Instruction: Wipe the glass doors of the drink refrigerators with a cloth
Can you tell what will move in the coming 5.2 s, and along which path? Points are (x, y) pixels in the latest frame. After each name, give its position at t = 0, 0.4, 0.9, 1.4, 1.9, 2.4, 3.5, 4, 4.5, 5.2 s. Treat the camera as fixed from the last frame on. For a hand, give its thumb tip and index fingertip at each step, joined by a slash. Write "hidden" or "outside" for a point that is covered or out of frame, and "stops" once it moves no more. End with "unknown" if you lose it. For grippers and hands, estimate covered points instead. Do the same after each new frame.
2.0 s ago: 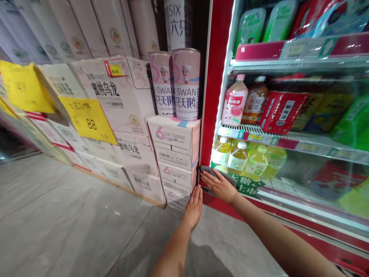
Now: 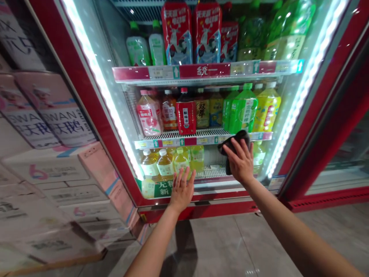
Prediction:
dark gray cloth: (234, 146) (231, 188) (268, 188) (265, 185) (253, 180) (276, 169) (246, 167) (224, 177) (275, 148) outside
left hand: (193, 186)/(195, 173) (201, 187)/(208, 175) (215, 185)/(224, 174) (217, 183)/(227, 172) (217, 183)/(225, 171) (216, 182)/(225, 172) (194, 188)/(196, 173) (199, 184)/(198, 172) (235, 177)/(246, 166) (329, 126)/(340, 95)
right hand: (228, 159)/(222, 149) (233, 194)/(222, 194) (278, 182)/(301, 181) (272, 178)/(291, 176) (263, 178)/(281, 179) (283, 164)/(303, 159) (244, 173)/(236, 165) (223, 187)/(209, 183) (272, 158)/(261, 149) (366, 80)/outside

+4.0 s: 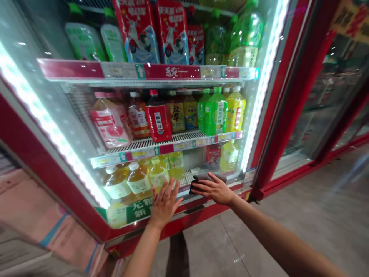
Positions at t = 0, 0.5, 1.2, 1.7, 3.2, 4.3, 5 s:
dark gray cloth: (206, 182) (246, 147) (310, 73) (327, 45) (313, 113) (319, 152) (312, 143)
left hand: (181, 197)/(179, 184) (217, 180)/(226, 168) (281, 124)/(285, 100) (284, 125)/(282, 98) (289, 131)/(302, 113) (291, 156)/(301, 141) (274, 167)/(281, 153)
right hand: (206, 193)/(192, 193) (245, 156)/(235, 149) (298, 89)/(302, 70) (316, 63)/(322, 42) (306, 123)/(313, 108) (319, 148)/(332, 143) (309, 145)/(321, 135)

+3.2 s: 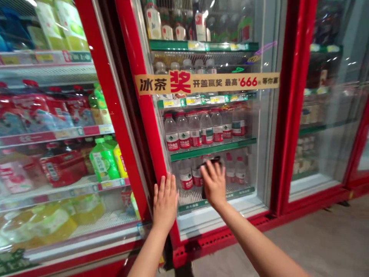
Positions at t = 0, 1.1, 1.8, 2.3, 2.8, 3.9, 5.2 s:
dark gray cloth: (211, 168) (263, 211) (241, 200) (210, 210) (158, 142) (214, 233) hidden
left hand: (175, 192)/(174, 176) (211, 217)/(219, 198) (183, 231)/(192, 213) (175, 233)/(179, 214) (170, 220)/(174, 209) (170, 255)/(181, 235) (216, 227)/(225, 212)
right hand: (208, 179)/(203, 165) (267, 205)/(281, 199) (239, 203)/(250, 190) (207, 221)/(196, 216) (160, 158)/(145, 151) (217, 245)/(203, 249) unknown

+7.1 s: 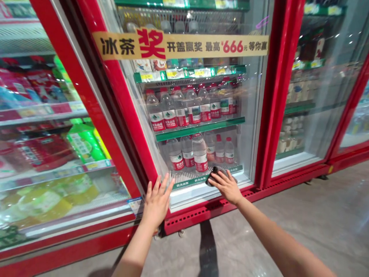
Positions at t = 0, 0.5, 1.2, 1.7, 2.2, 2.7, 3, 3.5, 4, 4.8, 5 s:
dark gray cloth: (219, 176) (208, 185) (166, 168) (149, 143) (134, 120) (142, 109) (158, 143) (161, 123) (185, 134) (227, 130) (232, 112)
left hand: (168, 197)/(174, 180) (160, 202)/(166, 184) (146, 204)/(147, 183) (145, 195)/(134, 175) (145, 185)/(128, 166) (146, 183)/(129, 165) (151, 183)/(135, 166) (161, 182)/(147, 163) (170, 183)/(163, 164) (202, 163)/(205, 143) (215, 150)/(223, 130)
right hand: (217, 185)/(207, 179) (206, 191)/(194, 188) (168, 184)/(154, 178) (152, 164)/(135, 159) (141, 142)/(124, 136) (145, 130)/(127, 116) (161, 156)/(141, 154) (166, 142)/(150, 134) (189, 147)/(174, 140) (225, 140)/(217, 128) (231, 129)/(223, 116)

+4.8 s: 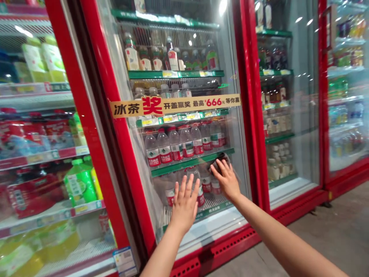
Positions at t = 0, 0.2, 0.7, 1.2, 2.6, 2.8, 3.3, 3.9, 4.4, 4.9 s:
dark gray cloth: (220, 165) (223, 148) (249, 144) (245, 98) (231, 94) (220, 110) (204, 114) (192, 115) (131, 110) (122, 119)
left hand: (198, 201)/(200, 180) (211, 185)/(216, 167) (225, 157)/(231, 141) (225, 148)/(229, 132) (217, 160)/(218, 147) (201, 160)/(206, 140) (173, 165)/(172, 133) (162, 168)/(165, 138) (134, 175)/(124, 144) (126, 177)/(109, 145)
right hand: (220, 174)/(210, 164) (224, 163)/(215, 152) (248, 157)/(240, 147) (240, 108)/(234, 98) (222, 106)/(224, 89) (219, 119)/(214, 104) (204, 126)/(195, 115) (188, 130)/(177, 120) (132, 124)/(112, 114) (122, 138)/(105, 134)

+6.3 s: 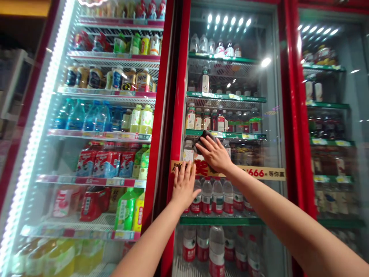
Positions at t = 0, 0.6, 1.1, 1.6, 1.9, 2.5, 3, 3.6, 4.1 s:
dark gray cloth: (206, 143) (237, 140) (261, 143) (279, 151) (289, 161) (293, 128) (277, 142) (276, 135) (270, 141)
left hand: (201, 189)/(195, 164) (217, 185)/(212, 160) (239, 191)/(245, 164) (245, 196)/(255, 167) (244, 196)/(254, 167) (244, 197)/(251, 167) (242, 195)/(252, 168) (243, 198)/(250, 169) (215, 191)/(224, 165)
right hand: (205, 157)/(197, 147) (232, 152)/(229, 141) (254, 152)/(253, 139) (277, 156)/(274, 142) (290, 168)/(279, 157) (286, 136)/(281, 125) (271, 144)/(269, 134) (268, 140)/(264, 130) (261, 145)/(258, 135)

